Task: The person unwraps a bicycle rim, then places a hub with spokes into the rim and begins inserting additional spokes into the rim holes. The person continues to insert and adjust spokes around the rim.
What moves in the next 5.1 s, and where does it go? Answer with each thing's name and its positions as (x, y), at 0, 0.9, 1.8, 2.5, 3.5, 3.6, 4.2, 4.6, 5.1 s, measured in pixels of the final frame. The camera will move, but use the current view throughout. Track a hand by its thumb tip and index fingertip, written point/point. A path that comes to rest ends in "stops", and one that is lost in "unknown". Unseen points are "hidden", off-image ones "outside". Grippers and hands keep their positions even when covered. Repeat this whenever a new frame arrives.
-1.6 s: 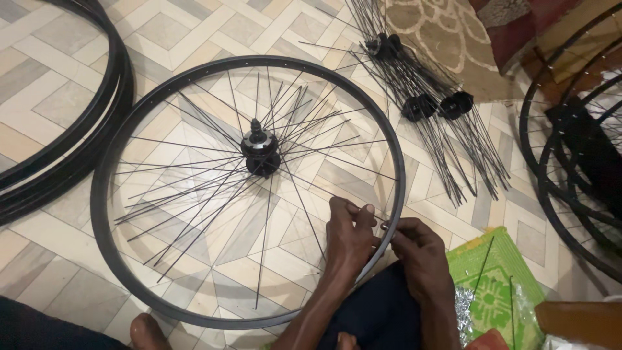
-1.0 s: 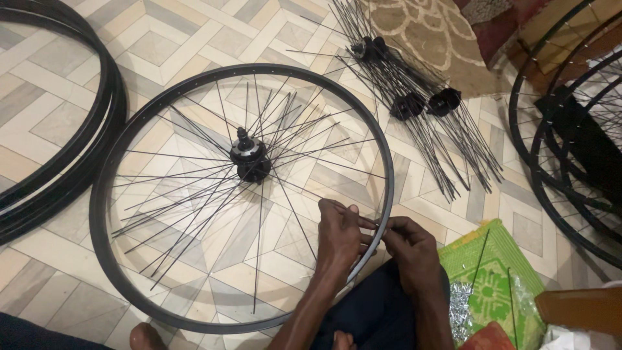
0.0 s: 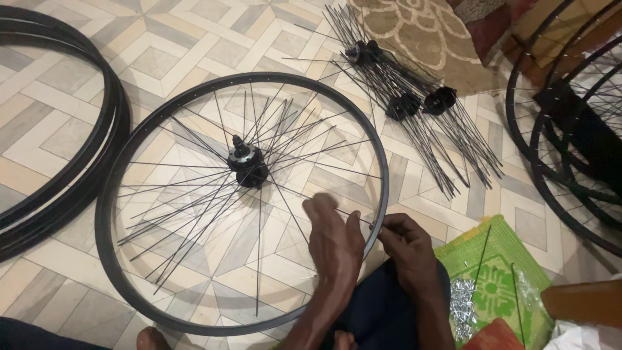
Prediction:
left hand: (355, 211)/(337, 205) (371, 214)/(372, 193) (368, 217)/(372, 191) (369, 220)/(372, 193) (354, 202)/(354, 208) stops
right hand: (379, 232)/(378, 226) (378, 235)/(385, 225) (386, 231)/(383, 224) (393, 225)/(382, 224) (406, 218)/(401, 209) (406, 218)/(403, 211) (389, 230)/(388, 222) (389, 230)/(387, 222) (384, 233)/(386, 229)

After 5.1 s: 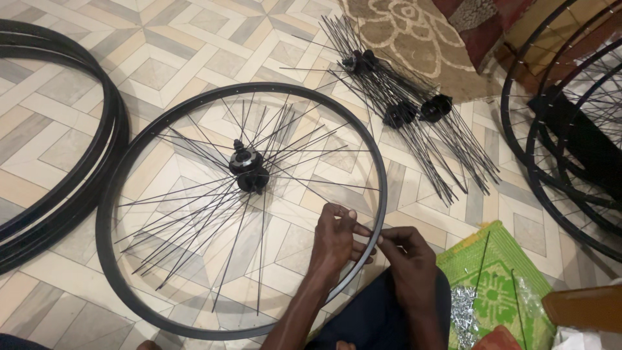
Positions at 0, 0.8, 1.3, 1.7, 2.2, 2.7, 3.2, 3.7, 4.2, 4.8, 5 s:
partly laced black bicycle wheel: (241, 210) (241, 210) (240, 211) (238, 211) (237, 212) (239, 210) (245, 210) (251, 207) stops
left hand: (352, 210)/(349, 215) (353, 211)/(348, 216) (360, 223)/(364, 213) (366, 225)/(369, 207) (368, 225)/(372, 194) (367, 223)/(371, 198) (366, 226)/(370, 194) (371, 218)/(369, 194) (256, 229)/(244, 201) (305, 168)/(279, 160) (299, 184)/(286, 168)
right hand: (383, 241)/(385, 237) (380, 240)/(380, 231) (377, 241)/(380, 231) (373, 242)/(374, 234) (373, 240)/(374, 234) (373, 241)/(375, 234) (373, 239)/(373, 233) (379, 236)/(376, 230) (376, 235)/(372, 231) (397, 241)/(379, 223) (393, 240)/(378, 222)

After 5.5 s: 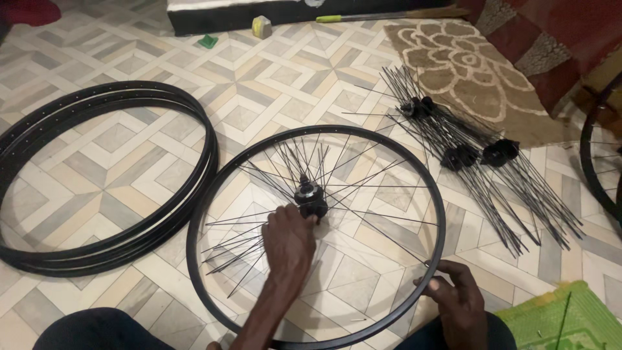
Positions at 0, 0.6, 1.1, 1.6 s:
left hand: (313, 218)/(298, 216) (314, 217)/(320, 222) (367, 258)/(333, 237) (388, 263)/(378, 262)
right hand: (435, 280)/(434, 266) (422, 284)/(437, 263) (432, 274)/(442, 254) (446, 259)/(446, 243)

